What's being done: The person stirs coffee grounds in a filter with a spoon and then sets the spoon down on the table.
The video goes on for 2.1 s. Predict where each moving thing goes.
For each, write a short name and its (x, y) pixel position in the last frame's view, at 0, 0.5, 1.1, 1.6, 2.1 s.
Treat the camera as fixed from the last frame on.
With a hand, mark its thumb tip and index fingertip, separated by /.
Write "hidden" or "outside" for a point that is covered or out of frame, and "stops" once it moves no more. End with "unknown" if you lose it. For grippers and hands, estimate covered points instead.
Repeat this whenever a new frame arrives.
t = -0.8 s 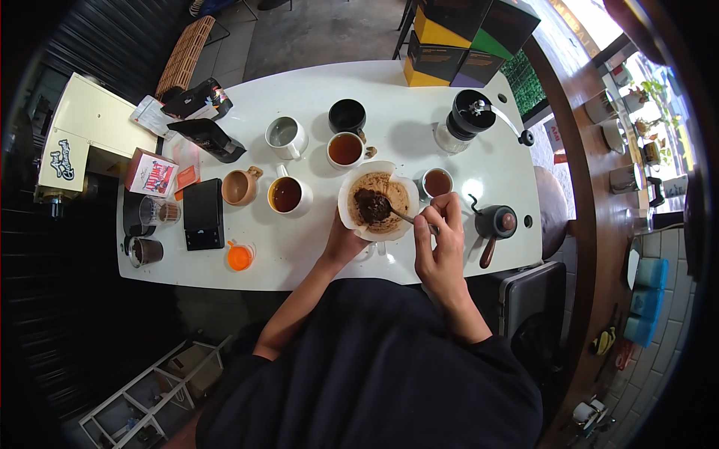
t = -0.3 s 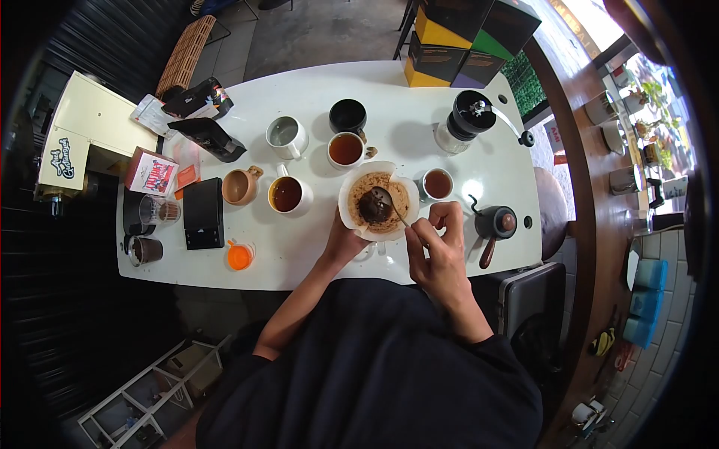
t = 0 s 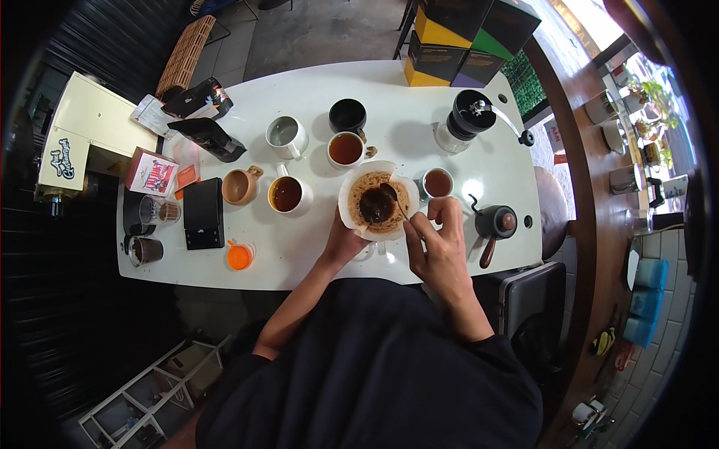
metal spoon: (401, 210) (389, 220) (392, 223) (398, 219) (391, 222)
right hand: (404, 228)/(412, 223) (392, 229)/(398, 226) (401, 236)/(407, 234) (408, 237)/(413, 237) (395, 234)/(400, 230)

